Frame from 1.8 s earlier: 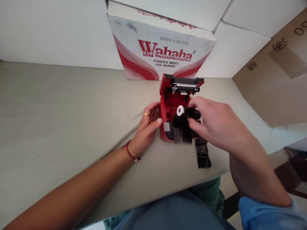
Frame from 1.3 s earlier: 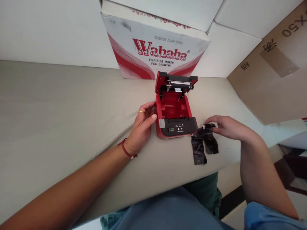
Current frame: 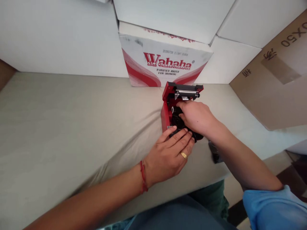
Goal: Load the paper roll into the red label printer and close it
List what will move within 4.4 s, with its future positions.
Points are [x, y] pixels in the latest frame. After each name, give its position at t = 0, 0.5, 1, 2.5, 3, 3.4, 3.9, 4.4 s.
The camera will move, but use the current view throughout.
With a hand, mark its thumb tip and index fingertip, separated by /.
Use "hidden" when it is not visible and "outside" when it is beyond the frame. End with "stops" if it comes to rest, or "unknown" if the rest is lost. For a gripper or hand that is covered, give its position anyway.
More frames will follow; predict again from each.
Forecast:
black paper roll with white core: [177, 112] [178, 117] [178, 117] [178, 117] [177, 116] [176, 117] [177, 111] [217, 138]
left hand: [187, 151]/[195, 141] [187, 152]/[196, 141] [185, 151]/[197, 142] [170, 128]/[164, 105] [157, 130]/[158, 132] [158, 129]/[159, 131] [160, 123]/[159, 122] [159, 130]/[160, 130]
right hand: [182, 113]/[177, 108] [217, 76]/[210, 73] [199, 119]/[188, 114] [201, 144]/[191, 137] [183, 110]/[178, 113] [181, 116]/[179, 115] [181, 114]/[177, 110] [222, 142]/[210, 136]

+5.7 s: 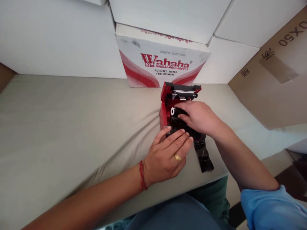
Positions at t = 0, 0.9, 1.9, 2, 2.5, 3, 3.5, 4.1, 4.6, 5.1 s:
red label printer with hinged black lid: [178, 112] [181, 113] [180, 116] [179, 117] [180, 119] [178, 114] stops
black paper roll with white core: [179, 113] [183, 127] [183, 127] [183, 127] [183, 127] [183, 127] [174, 117] [217, 132] [216, 146] [216, 146]
black paper roll with white core: [200, 142] [200, 142] [200, 142] [200, 142] [200, 142] [200, 142] [200, 142] [200, 142] [205, 147] [180, 113]
left hand: [182, 154]/[197, 144] [186, 154]/[193, 146] [182, 151]/[194, 139] [169, 135]/[173, 120] [167, 127]/[156, 98] [154, 117]/[154, 111] [155, 126]/[158, 127] [156, 129]/[158, 129] [156, 128]/[158, 129] [163, 132]/[167, 124]
right hand: [181, 114]/[174, 108] [200, 81]/[187, 85] [193, 124]/[183, 122] [194, 128]/[183, 125] [197, 145]/[187, 137] [195, 121]/[187, 122] [179, 117]/[175, 114] [222, 131]/[214, 127] [207, 150]/[199, 145] [183, 115]/[175, 107]

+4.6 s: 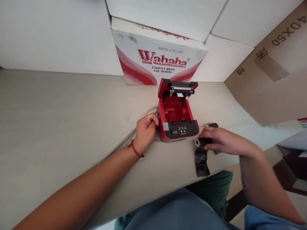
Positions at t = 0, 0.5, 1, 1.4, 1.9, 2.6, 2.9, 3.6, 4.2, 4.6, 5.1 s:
black paper roll with white core: [203, 142] [179, 110] [173, 113] [183, 127] [183, 127] [183, 127] [183, 127] [183, 127] [173, 117] [183, 124] [201, 137]
left hand: [154, 126]/[156, 126] [161, 128]/[166, 120] [184, 146]/[190, 137] [182, 147]/[197, 138] [186, 152]/[195, 142] [163, 124]/[158, 105] [165, 122]/[156, 97] [147, 107]/[150, 112] [152, 112]/[143, 126] [152, 115]/[143, 126] [148, 107]/[144, 123]
right hand: [204, 146]/[196, 141] [181, 112]/[173, 105] [176, 113]/[168, 106] [197, 77]/[192, 71] [194, 114]/[183, 109] [192, 130]/[183, 127] [195, 141]/[189, 131] [184, 108]/[180, 113] [177, 114]/[173, 109] unknown

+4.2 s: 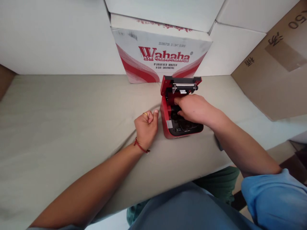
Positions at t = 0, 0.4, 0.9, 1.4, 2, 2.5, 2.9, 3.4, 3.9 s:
black paper roll with white core: [219, 143] [219, 143] [217, 124] [244, 123] [177, 107] [179, 111] stops
black paper roll with white core: [177, 114] [187, 122] [205, 135] stops
left hand: [156, 111]/[148, 124] [155, 113]/[147, 124] [151, 105]/[148, 122] [152, 112]/[151, 112] [188, 143]/[198, 129] [190, 147]/[197, 136] [190, 146]/[197, 135] [185, 139]/[196, 127] [171, 126]/[163, 98]

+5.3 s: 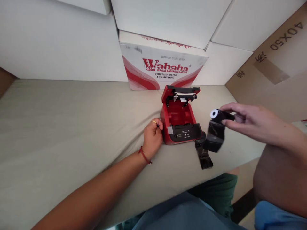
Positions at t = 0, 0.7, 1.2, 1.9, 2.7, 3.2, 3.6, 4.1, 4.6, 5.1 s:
black paper roll with white core: [221, 116] [211, 129] stops
black paper roll with white core: [201, 139] [201, 142] [183, 114] [188, 130] [188, 130] [188, 130] [188, 130] [178, 117] [196, 116] [200, 141]
left hand: [160, 130]/[161, 130] [161, 128]/[160, 129] [159, 123]/[159, 122] [185, 152]/[198, 140] [184, 149]/[195, 140] [170, 126]/[163, 109] [174, 129]/[164, 104] [173, 130]/[165, 106] [162, 118]/[161, 107] [165, 119]/[162, 108]
right hand: [219, 123]/[214, 115] [202, 142]/[196, 138] [184, 116]/[179, 110] [197, 84]/[190, 85] [190, 119]/[182, 117] [198, 144]/[191, 138] [199, 144]/[192, 138] [184, 116]/[179, 116] [200, 122]/[193, 113] [210, 128]/[203, 124]

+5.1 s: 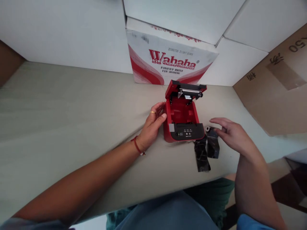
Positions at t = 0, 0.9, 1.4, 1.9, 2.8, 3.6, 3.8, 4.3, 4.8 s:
black paper roll with white core: [212, 132] [181, 114] [180, 120] [180, 120] [180, 120] [180, 120] [178, 114] [222, 123] [213, 149]
left hand: [165, 115]/[164, 104] [178, 152]/[183, 130] [185, 154]/[195, 146] [186, 156]/[192, 152] [170, 126]/[164, 107] [164, 118]/[163, 105] [164, 116]/[163, 107] [164, 115]/[163, 108] [164, 115]/[163, 110]
right hand: [211, 130]/[204, 124] [183, 116]/[176, 110] [211, 86]/[205, 80] [200, 108]/[190, 105] [193, 144]/[185, 138] [195, 115]/[188, 116] [185, 114]/[178, 110] [219, 130]/[217, 123] [204, 136]/[197, 134]

